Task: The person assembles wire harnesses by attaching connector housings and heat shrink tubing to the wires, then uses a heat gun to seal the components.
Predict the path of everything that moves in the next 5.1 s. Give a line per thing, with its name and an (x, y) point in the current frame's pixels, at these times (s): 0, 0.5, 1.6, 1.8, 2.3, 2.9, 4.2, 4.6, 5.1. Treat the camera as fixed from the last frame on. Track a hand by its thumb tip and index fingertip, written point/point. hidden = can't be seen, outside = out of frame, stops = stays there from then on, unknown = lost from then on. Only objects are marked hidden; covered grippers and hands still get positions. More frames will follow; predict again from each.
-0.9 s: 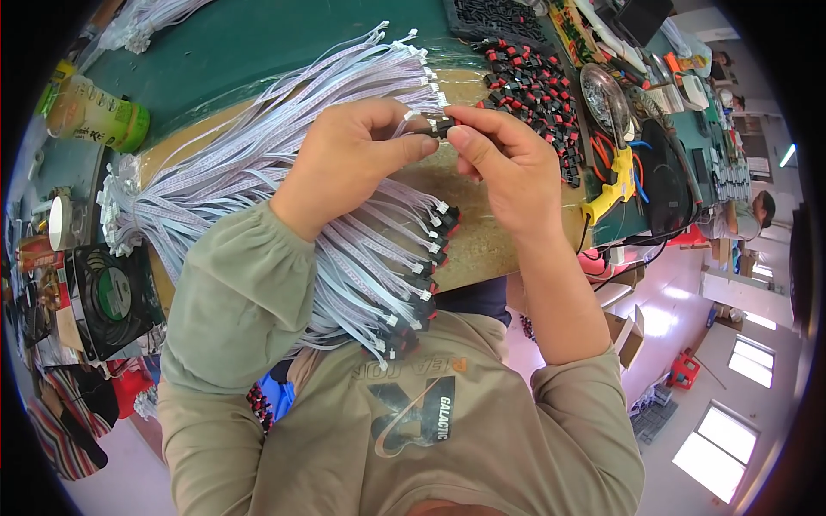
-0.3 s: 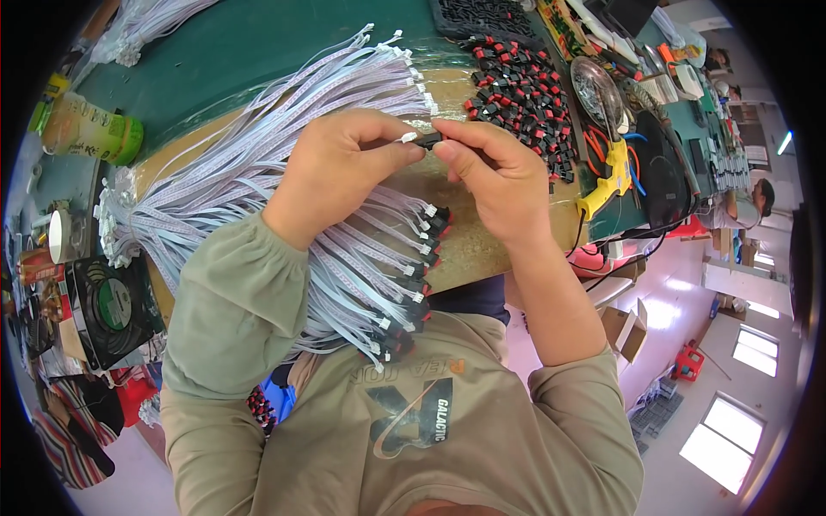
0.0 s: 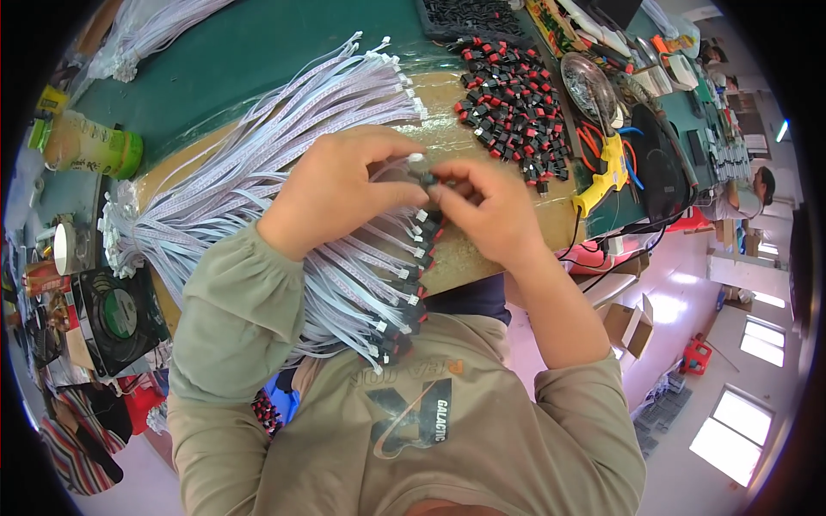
white ribbon wire with black and red switch: (423, 177) (423, 234) (404, 167) stops
white ribbon wire with white connector: hidden hidden (396, 120) (389, 123) (375, 116) stops
small black heat shrink tube: hidden hidden hidden hidden outside outside (406, 87) stops
left hand: (410, 182)/(410, 154) (360, 142)/(362, 126) (392, 138)/(399, 124) (388, 129)/(390, 120) (377, 121)/(377, 117) (374, 119)/(375, 113) stops
right hand: (437, 196)/(436, 175) (429, 257)/(425, 231) (455, 15)/(457, 10) (461, 17)/(466, 14) (467, 4)/(469, 1) (474, 4)/(472, 1) (420, 88)/(411, 89) (422, 85)/(412, 87) (417, 91)/(410, 92)

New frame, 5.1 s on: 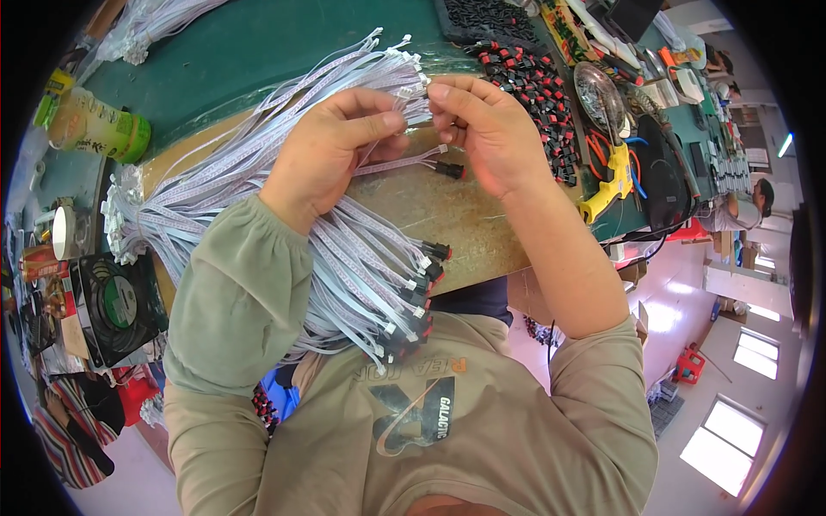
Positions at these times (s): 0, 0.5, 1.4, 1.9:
white ribbon wire with white connector: (398, 110) (399, 107) (409, 115) (411, 122)
small black heat shrink tube: (429, 86) (436, 81) (413, 116) (420, 124)
left hand: (392, 113)/(393, 108) (393, 111)/(395, 105) (404, 120)/(404, 111) (412, 133)/(408, 128)
right hand: (439, 90)/(431, 91) (447, 89)/(437, 80) (423, 117)/(412, 98) (439, 119)/(427, 90)

